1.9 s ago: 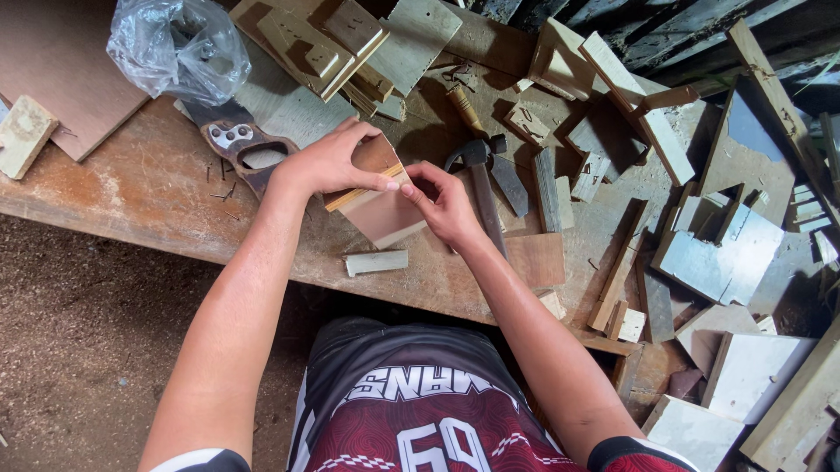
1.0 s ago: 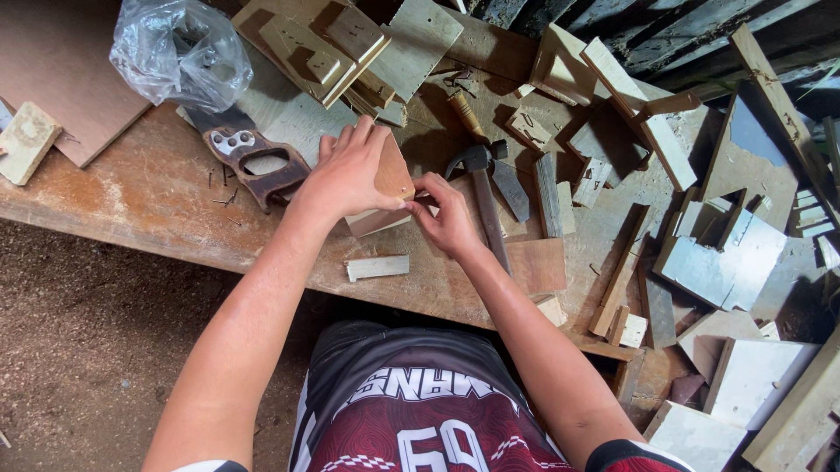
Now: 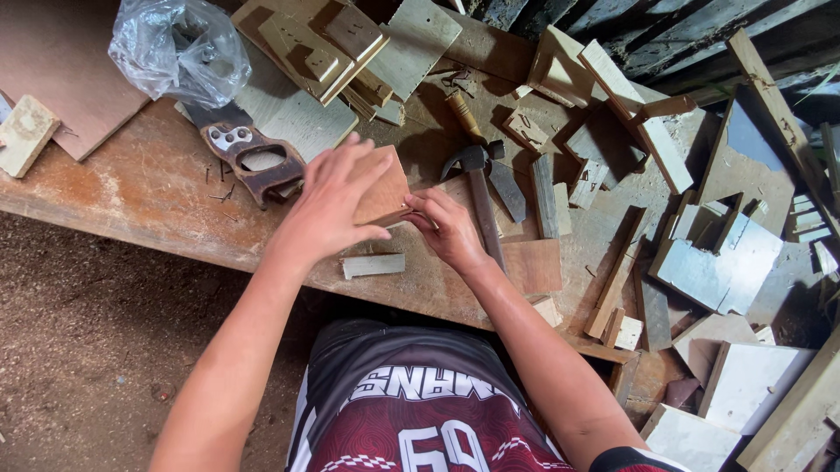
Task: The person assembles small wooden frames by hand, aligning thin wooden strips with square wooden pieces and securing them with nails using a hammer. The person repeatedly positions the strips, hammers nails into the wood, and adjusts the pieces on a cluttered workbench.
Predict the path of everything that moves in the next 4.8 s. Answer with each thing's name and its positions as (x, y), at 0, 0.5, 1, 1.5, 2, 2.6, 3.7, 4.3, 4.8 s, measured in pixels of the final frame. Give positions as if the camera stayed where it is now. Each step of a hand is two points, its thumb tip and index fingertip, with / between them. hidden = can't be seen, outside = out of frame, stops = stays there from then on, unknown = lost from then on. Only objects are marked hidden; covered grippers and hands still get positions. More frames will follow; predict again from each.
small square plywood assembly: (382, 187) (363, 191) (363, 189) (361, 187) (363, 190) (366, 193) (363, 195) (365, 195) (370, 202)
claw hammer: (478, 185) (478, 185) (478, 185) (478, 185) (478, 185) (508, 206) (468, 248) (485, 250) (490, 251)
left hand: (388, 242)/(388, 156) (349, 233)/(338, 209) (380, 232)/(378, 215) (386, 226)/(385, 214) (387, 232)/(387, 221) (390, 235)/(391, 224) (389, 234)/(390, 225) (392, 235)/(393, 226) (394, 241)/(393, 232)
right hand: (406, 220)/(409, 198) (403, 222)/(407, 202) (405, 221)/(407, 203) (411, 222)/(406, 204) (433, 222)/(456, 191) (490, 242)/(500, 238) (450, 262)/(455, 266) (469, 264)/(471, 258) (487, 267)/(489, 261)

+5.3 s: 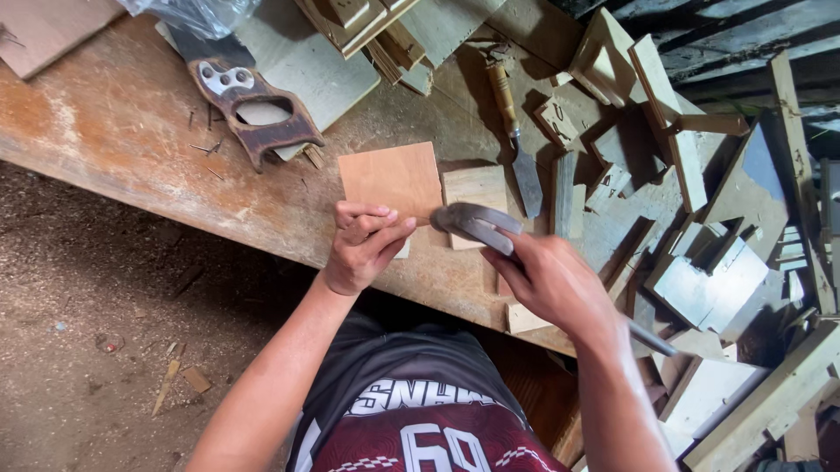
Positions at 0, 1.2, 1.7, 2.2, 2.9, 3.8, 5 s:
claw hammer: (491, 235) (498, 245) (501, 258) (488, 236) (497, 242) (508, 240) (495, 255)
right hand: (499, 264)/(505, 263) (501, 267)/(510, 263) (501, 272)/(510, 268) (503, 257)/(515, 255) (502, 260)/(519, 257) (514, 267)/(522, 259) (496, 284)/(495, 262)

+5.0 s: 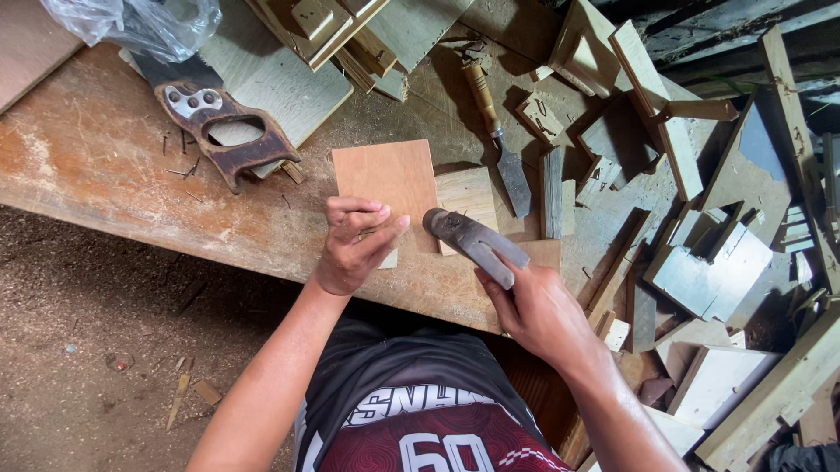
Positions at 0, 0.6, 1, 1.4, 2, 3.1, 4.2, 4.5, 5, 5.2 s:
claw hammer: (483, 252) (502, 221) (492, 196) (468, 177) (460, 176) (473, 186) (545, 269) (520, 263) (506, 273) (471, 282)
left hand: (403, 233)/(408, 223) (399, 231)/(408, 219) (395, 224)/(403, 216) (396, 227)/(402, 220) (400, 227)/(404, 219) (393, 222)/(402, 213) (398, 218)/(398, 211) stops
right hand: (486, 280)/(484, 257) (493, 251)/(498, 234) (449, 237)/(473, 194) (426, 220)/(451, 185) (428, 218)/(444, 193) (441, 216)/(458, 187) (520, 279)/(513, 258) (493, 272)/(488, 257) (492, 283)/(488, 269) (481, 298)/(481, 265)

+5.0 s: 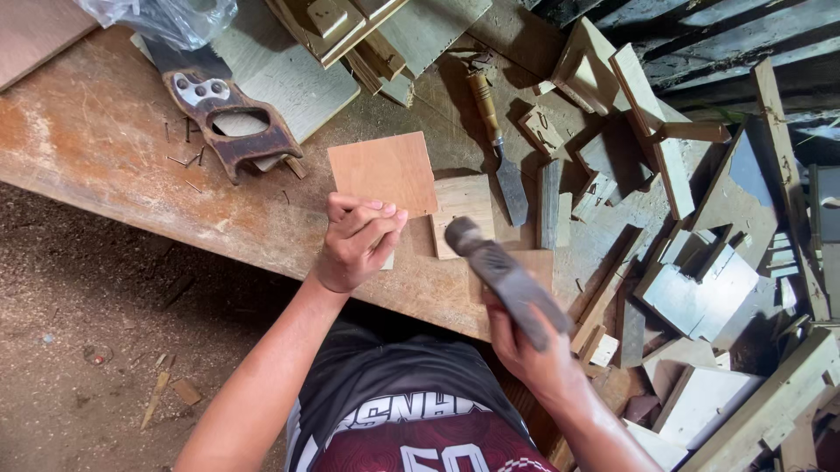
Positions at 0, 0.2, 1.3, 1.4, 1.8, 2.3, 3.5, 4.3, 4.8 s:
small square plywood assembly: (382, 174) (383, 181) (403, 179) (401, 176) (411, 173) (407, 177) (409, 156) (417, 161) (416, 147)
claw hammer: (507, 283) (471, 291) (514, 235) (509, 230) (495, 201) (485, 195) (491, 179) (517, 180) (487, 202)
left hand: (406, 220)/(405, 218) (405, 226)/(406, 221) (411, 190)/(405, 174) (411, 191)/(407, 166) (412, 212)/(416, 191) (397, 216)/(415, 204) (412, 203)/(441, 133) (405, 211)/(449, 145) (403, 178)/(448, 171)
right hand: (492, 293)/(489, 279) (479, 307)/(481, 274) (500, 258)/(513, 252) (493, 254)/(509, 248) (475, 223)/(488, 213) (443, 219)/(466, 208) (480, 208)/(494, 200) (505, 193)/(515, 208) (491, 228)/(498, 232)

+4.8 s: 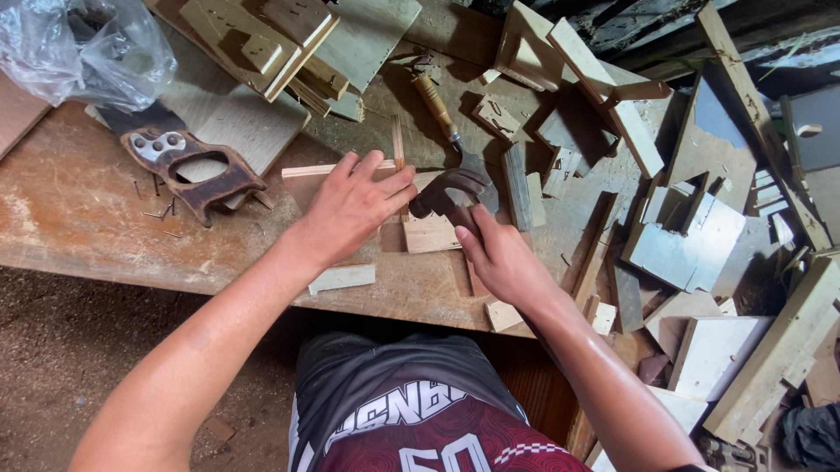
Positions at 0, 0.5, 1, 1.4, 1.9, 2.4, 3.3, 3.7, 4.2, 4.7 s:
small square plywood assembly: (381, 168) (388, 171) (389, 170) (378, 174) (363, 174) (357, 183) (356, 173) stops
claw hammer: (457, 206) (460, 212) (478, 207) (476, 218) (454, 228) (456, 237) (446, 240) (439, 242) (454, 237) (428, 231)
left hand: (375, 199)/(416, 183) (381, 204)/(417, 185) (380, 200)/(418, 184) (383, 232)/(389, 196) (398, 222)/(364, 206) (371, 212)/(340, 195) (351, 200)/(341, 184) stops
right hand: (464, 230)/(475, 232) (464, 232)/(474, 227) (467, 234)/(476, 229) (477, 238)/(488, 235) (441, 250)/(451, 229) (449, 266)/(459, 254) (436, 264)/(439, 244) (437, 269)/(438, 254) (445, 265)/(442, 243) (447, 267)/(449, 238)

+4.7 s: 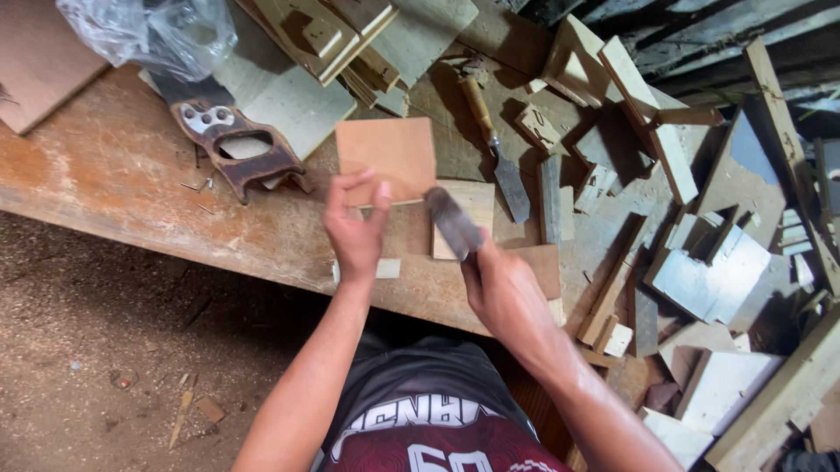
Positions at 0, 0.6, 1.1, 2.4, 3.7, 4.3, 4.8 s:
small square plywood assembly: (386, 161) (390, 163) (390, 164) (408, 180) (398, 203) (395, 191) (405, 191)
claw hammer: (457, 228) (473, 248) (456, 218) (484, 200) (470, 202) stops
left hand: (387, 188)/(373, 177) (389, 189)/(375, 178) (389, 189)/(372, 179) (407, 189)/(383, 159) (435, 174)/(413, 142) (432, 170)/(412, 113) (417, 228)/(428, 133)
right hand: (472, 266)/(477, 237) (473, 269)/(468, 239) (471, 255)/(476, 239) (447, 225)/(464, 201) (428, 232)/(450, 198) (423, 218)/(446, 198) (425, 218)/(446, 202)

